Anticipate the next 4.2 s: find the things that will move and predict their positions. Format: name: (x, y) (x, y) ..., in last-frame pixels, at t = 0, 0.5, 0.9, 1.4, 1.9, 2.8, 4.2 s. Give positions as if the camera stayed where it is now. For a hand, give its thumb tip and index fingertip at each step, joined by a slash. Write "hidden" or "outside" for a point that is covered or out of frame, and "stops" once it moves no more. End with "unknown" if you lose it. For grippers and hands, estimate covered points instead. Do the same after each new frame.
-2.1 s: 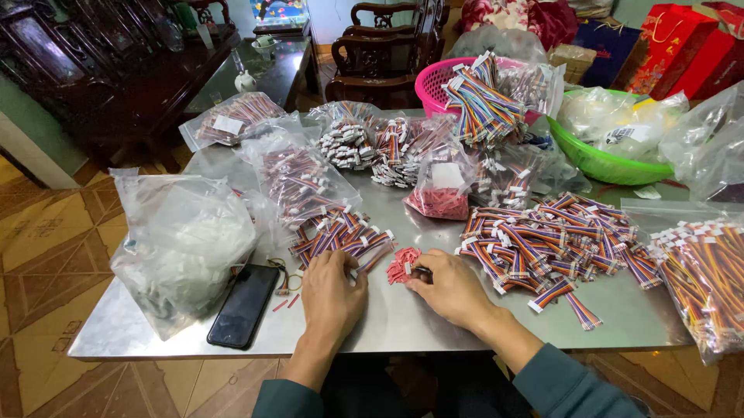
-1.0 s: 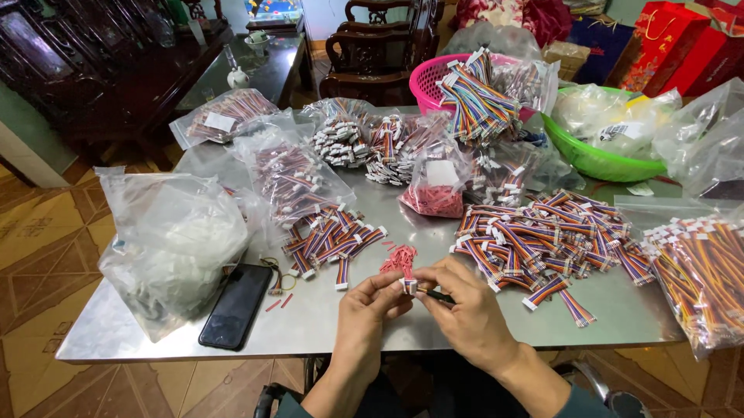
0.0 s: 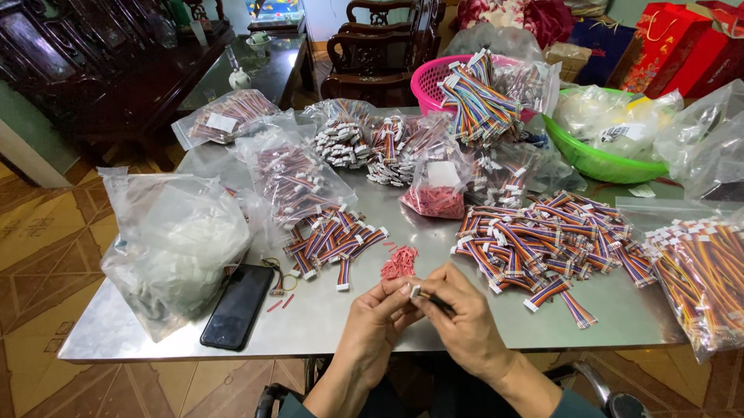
small black hand tool: (436, 301) (434, 300) (429, 291) (424, 282) (419, 273) (452, 298) hidden
multicolored ribbon cable with white connectors: (413, 290) (416, 292) (418, 287) (487, 270) hidden hidden hidden
left hand: (410, 291)/(414, 283) (411, 292)/(411, 282) (412, 290)/(412, 281) (378, 241)/(378, 230) (366, 204)/(377, 189) (396, 284)/(397, 273) (418, 290)/(417, 282)
right hand: (415, 298)/(405, 281) (426, 295)/(439, 307) (422, 299)/(431, 298) (481, 261)/(485, 247) (412, 281)/(410, 273) (435, 295)/(418, 278) (427, 296)/(434, 297)

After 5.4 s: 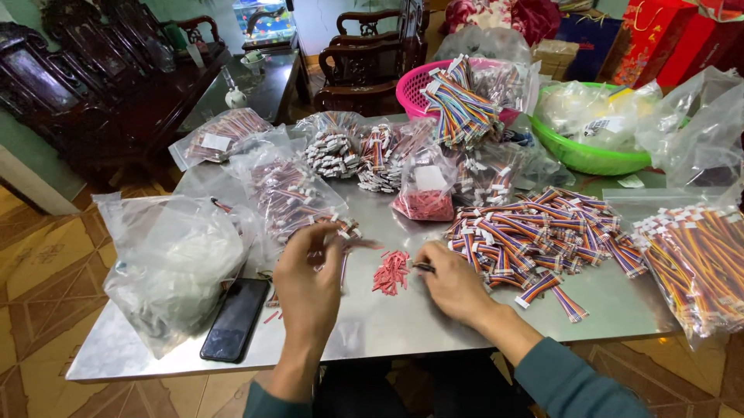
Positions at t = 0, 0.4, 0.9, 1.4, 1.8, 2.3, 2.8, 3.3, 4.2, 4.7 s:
small black hand tool: (422, 267) (440, 287) (428, 302) (436, 292) (452, 263) (469, 233) (429, 262) (426, 276) (432, 298) (421, 312)
multicolored ribbon cable with white connectors: (356, 244) (393, 276) (402, 295) (406, 293) (409, 296) (469, 260) hidden hidden hidden hidden
multicolored ribbon cable with white connectors: (334, 276) (334, 276) (334, 276) (334, 276) (334, 276) (334, 276) (318, 275) (357, 267) (393, 292) (393, 304)
left hand: (337, 242)/(339, 228) (370, 284)/(370, 270) (396, 294)/(397, 282) (398, 291)/(400, 283) (405, 297)/(405, 290) (358, 299)/(339, 276) (323, 275)/(324, 273) (339, 272)/(336, 266) (385, 289)/(386, 281) (396, 294)/(401, 286)
right hand: (425, 271)/(417, 264) (424, 290)/(407, 274) (406, 304)/(397, 285) (417, 292)/(432, 309) (414, 300)/(427, 312) (457, 239)/(479, 239) (418, 269)/(434, 276) (428, 282)/(412, 271) (412, 300)/(398, 281) (406, 305)/(390, 284)

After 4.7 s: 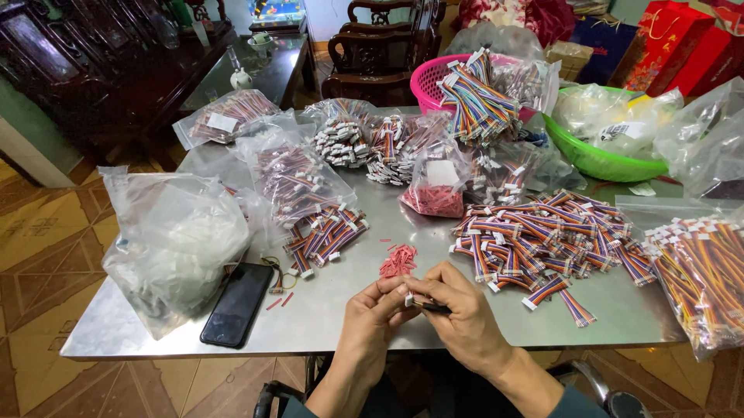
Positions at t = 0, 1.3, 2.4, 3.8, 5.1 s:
small black hand tool: (431, 307) (491, 232) (445, 294) (430, 269) (437, 259)
multicolored ribbon cable with white connectors: (409, 297) (482, 256) hidden hidden hidden
left hand: (406, 288)/(410, 280) (349, 236)/(343, 224) (389, 281)/(389, 271) (400, 278)/(401, 270) (335, 260)/(324, 259)
right hand: (416, 299)/(401, 277) (484, 239)/(480, 230) (425, 293)/(411, 275) (414, 299)/(426, 274) (426, 262)/(427, 260)

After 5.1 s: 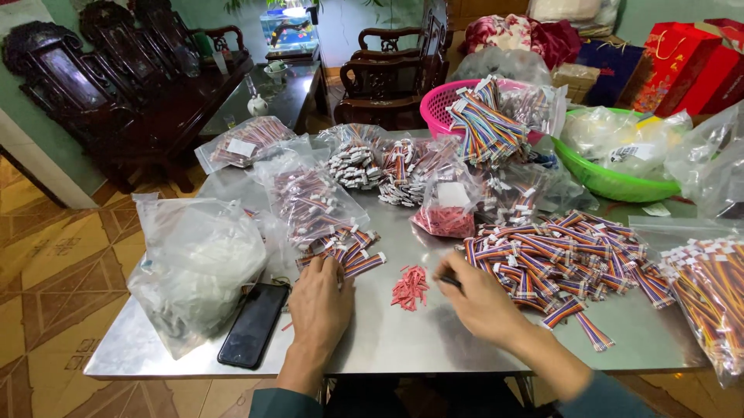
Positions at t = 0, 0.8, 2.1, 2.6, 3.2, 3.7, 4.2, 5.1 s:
small black hand tool: (450, 280) (519, 348) (447, 328) (447, 311) (447, 293) (429, 257) (442, 273) (475, 315)
multicolored ribbon cable with white connectors: hidden hidden (424, 317) (433, 318) (444, 290) hidden hidden hidden
multicolored ribbon cable with white connectors: hidden hidden (332, 268) (332, 268) (332, 268) (332, 263) (341, 267) (435, 297)
left hand: (349, 281)/(338, 279) (327, 243)/(340, 217) (425, 314)/(427, 305) (428, 315)/(427, 310) (407, 293)/(404, 294) (335, 284)/(322, 282) (331, 289)/(326, 283) (408, 301)/(409, 288)
right hand: (439, 283)/(440, 281) (499, 349)/(494, 348) (429, 329)/(418, 296) (441, 318)/(457, 334) (447, 302)/(442, 295) (423, 267)/(420, 259) (410, 268)/(403, 262) (451, 315)/(438, 302)

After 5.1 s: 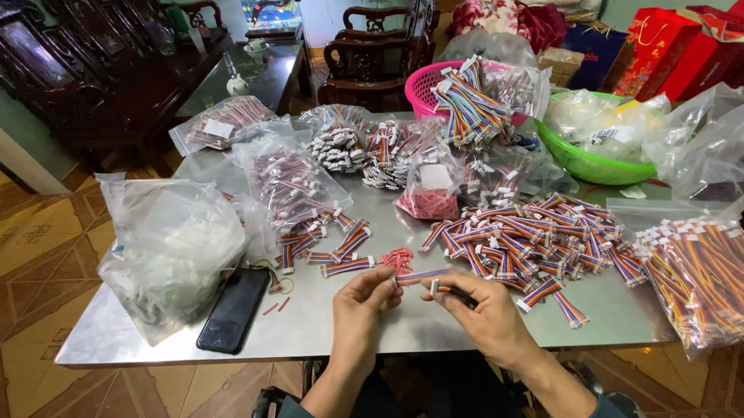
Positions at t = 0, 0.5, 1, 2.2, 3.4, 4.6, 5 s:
small black hand tool: (458, 295) (450, 298) (443, 304) (437, 302) (420, 264) (431, 302) (430, 294)
multicolored ribbon cable with white connectors: (418, 278) (416, 289) (416, 295) (420, 296) hidden hidden hidden
multicolored ribbon cable with white connectors: (346, 267) (346, 267) (346, 267) (346, 267) hidden (406, 293) (411, 287)
left hand: (392, 283)/(394, 270) (402, 289)/(403, 278) (409, 293)/(410, 287) (415, 296)/(414, 289) (360, 246)/(368, 240) (401, 291)/(403, 281) (401, 289)/(401, 283)
right hand: (434, 295)/(422, 283) (425, 302)/(422, 279) (417, 304)/(413, 289) (426, 297)/(448, 315) (415, 270)/(414, 264) (408, 301)/(401, 286) (417, 294)/(438, 310)

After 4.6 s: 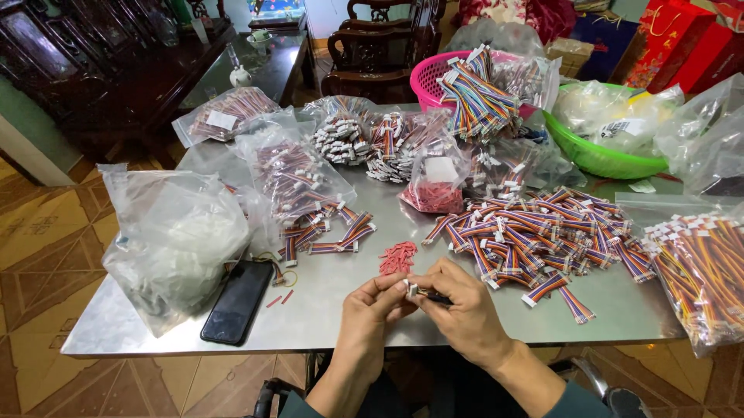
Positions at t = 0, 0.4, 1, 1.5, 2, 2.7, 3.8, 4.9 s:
small black hand tool: (435, 296) (434, 288) (434, 264) (433, 267) (432, 269) (454, 255) (438, 282) hidden
multicolored ribbon cable with white connectors: (410, 288) (414, 282) (422, 275) (518, 204) hidden hidden hidden hidden
multicolored ribbon cable with white connectors: (357, 237) (357, 237) (357, 237) (357, 237) (365, 247) (375, 258) (412, 276) (484, 208)
left hand: (405, 285)/(407, 275) (404, 283)/(405, 277) (401, 277)/(402, 271) (353, 254)/(355, 249) (366, 252)/(367, 240) (350, 266)/(348, 255) (404, 283)/(404, 276) (343, 264)/(347, 255)
right hand: (411, 295)/(405, 280) (421, 288)/(442, 304) (412, 296)/(428, 269) (503, 215)/(517, 193) (424, 279)/(415, 270) (443, 259)/(436, 253) (420, 281)/(424, 292) (483, 216)/(485, 205)

